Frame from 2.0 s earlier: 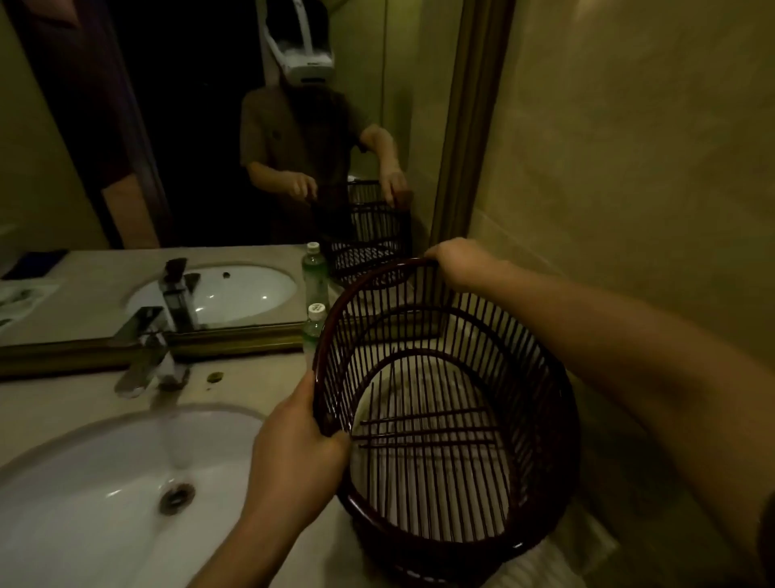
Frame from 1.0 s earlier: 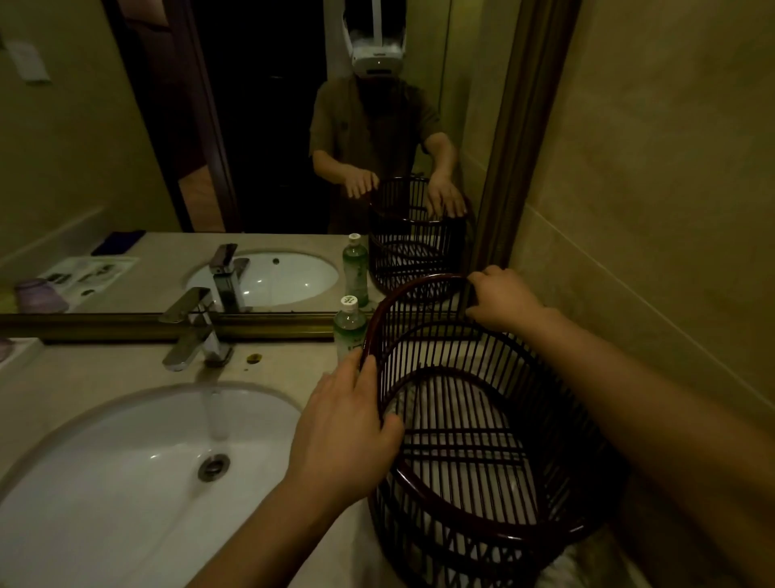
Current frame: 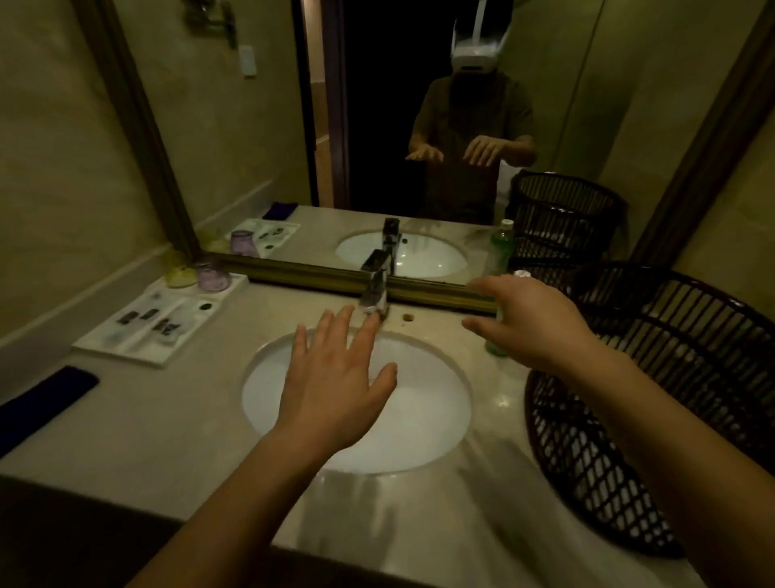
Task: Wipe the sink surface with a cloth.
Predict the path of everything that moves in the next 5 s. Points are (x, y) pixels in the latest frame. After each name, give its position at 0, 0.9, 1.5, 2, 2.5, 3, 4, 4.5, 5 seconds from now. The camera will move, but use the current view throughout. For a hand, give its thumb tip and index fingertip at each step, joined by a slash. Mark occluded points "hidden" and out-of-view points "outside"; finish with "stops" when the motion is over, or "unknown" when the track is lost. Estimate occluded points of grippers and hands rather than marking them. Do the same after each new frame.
purple cloth: (39, 406) (39, 406) (2, 398) (74, 393) (128, 429) (218, 510) (414, 484) (309, 495) (280, 469)
left hand: (392, 359)/(376, 306) (158, 408)/(136, 375) (42, 449)/(32, 422) (46, 443)/(35, 397) (76, 406)/(108, 392) (160, 422)/(183, 396) (176, 429)/(181, 404) stops
right hand: (461, 316)/(467, 276) (220, 373)/(227, 346) (49, 403)/(30, 389) (80, 409)/(88, 403) (108, 455)/(113, 436) (204, 545)/(209, 503) (390, 483)/(417, 466) (288, 513)/(310, 482) (257, 475)/(282, 448)

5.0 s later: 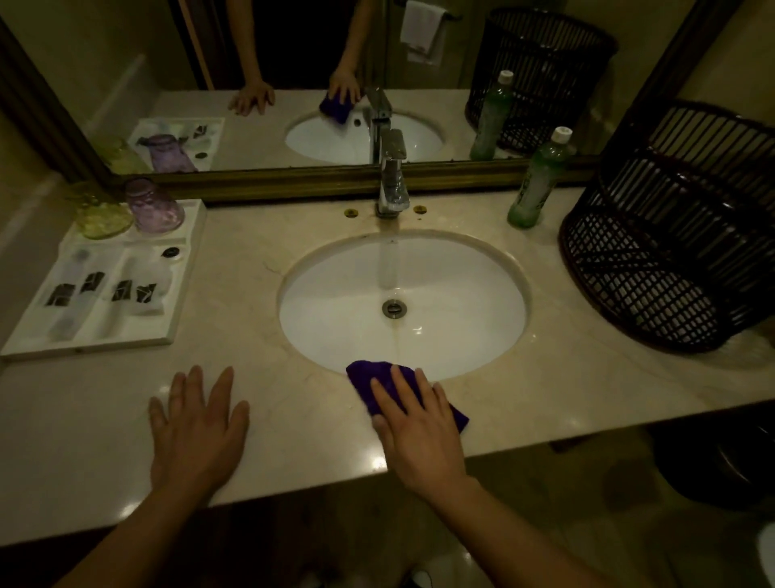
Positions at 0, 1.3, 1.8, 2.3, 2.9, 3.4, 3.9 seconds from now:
purple cloth: (402, 399) (350, 419) (304, 390) (267, 391) (249, 334) (246, 333) (235, 328)
left hand: (239, 402)/(222, 371) (197, 401)/(200, 366) (170, 398)/(176, 364) (163, 398)/(173, 367) (156, 396)/(170, 370) (143, 392)/(155, 371) (138, 394)/(149, 374)
right hand: (378, 413)/(380, 379) (311, 442)/(333, 401) (270, 417)/(293, 369) (240, 421)/(258, 375) (224, 348)/(239, 318) (223, 350)/(234, 322) (222, 354)/(229, 331)

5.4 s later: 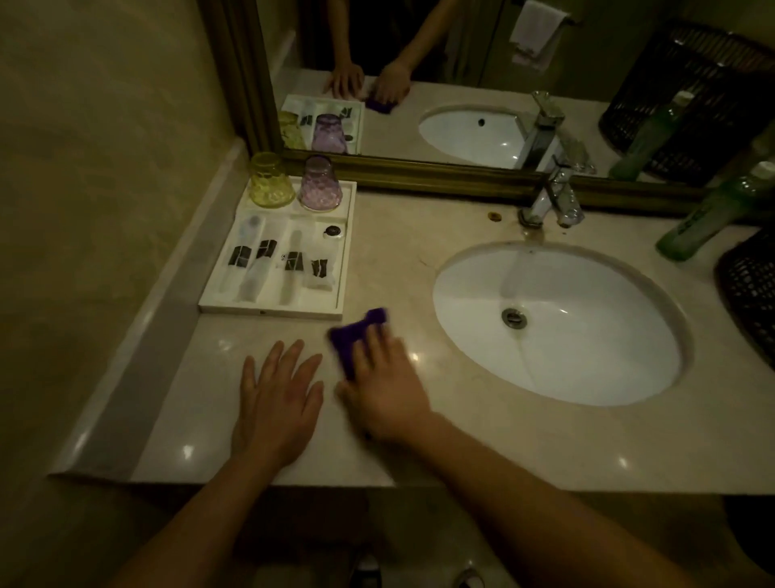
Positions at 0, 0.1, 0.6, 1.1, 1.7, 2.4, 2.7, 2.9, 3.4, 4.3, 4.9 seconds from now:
purple cloth: (361, 358) (333, 395) (406, 419) (442, 417) (644, 419) (730, 385) (587, 414) (698, 414) (498, 396) (423, 343) (470, 398)
left hand: (317, 383)/(316, 355) (303, 378)/(305, 355) (335, 397)/(335, 357) (397, 412)/(394, 372) (430, 391)/(421, 357) (432, 394)/(421, 361) (431, 390)/(420, 359) (431, 389)/(422, 358) (324, 402)/(317, 364) (310, 404)/(309, 368) (308, 404)/(308, 368)
right hand: (339, 379)/(359, 337) (309, 440)/(326, 386) (393, 446)/(403, 404) (433, 443)/(441, 406) (631, 423)/(641, 405) (718, 385)/(726, 370) (577, 423)/(585, 396) (700, 439)/(702, 424) (487, 406)/(497, 371) (408, 351)/(425, 325) (482, 385)/(476, 379)

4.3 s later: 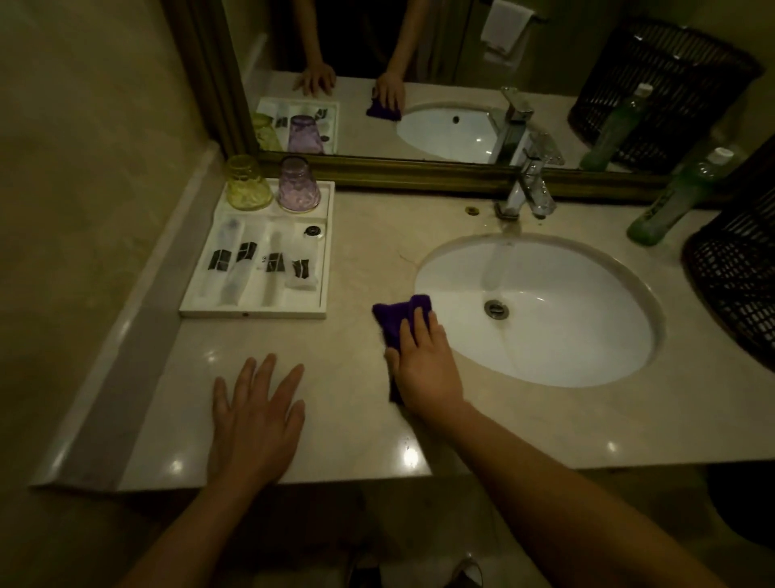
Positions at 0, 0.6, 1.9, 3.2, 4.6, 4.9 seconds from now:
purple cloth: (407, 337) (454, 387) (409, 425) (381, 366) (412, 338) (457, 398)
left hand: (297, 402)/(295, 368) (296, 403)/(294, 368) (299, 403)/(296, 367) (239, 403)/(240, 371) (312, 394)/(310, 358) (289, 402)/(289, 365)
right hand: (393, 345)/(408, 319) (465, 374)/(460, 369) (390, 449)/(396, 419) (370, 374)/(373, 351) (394, 343)/(401, 318) (446, 418)/(447, 391)

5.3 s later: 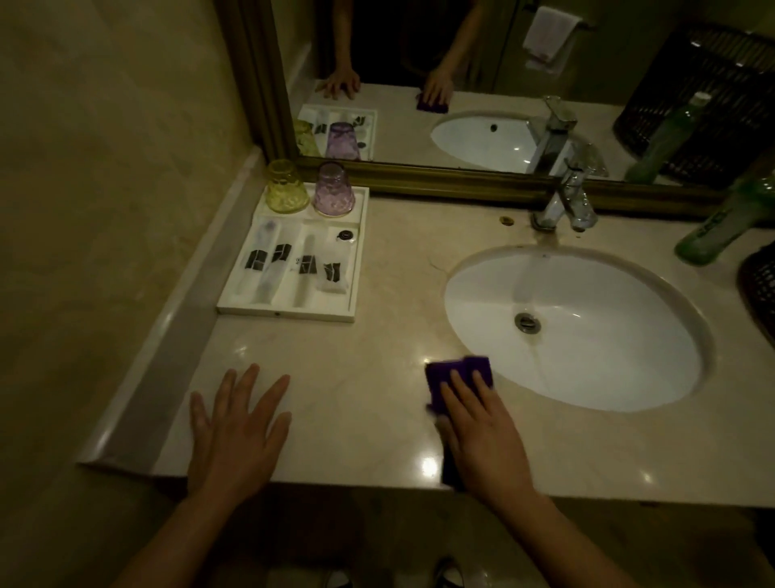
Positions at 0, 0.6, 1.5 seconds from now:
purple cloth: (460, 405) (544, 421) (267, 357)
left hand: (283, 412)/(282, 376) (282, 412)/(282, 374) (247, 403)/(225, 369)
right hand: (442, 413)/(447, 386) (527, 423)/(536, 400) (251, 374)/(250, 347)

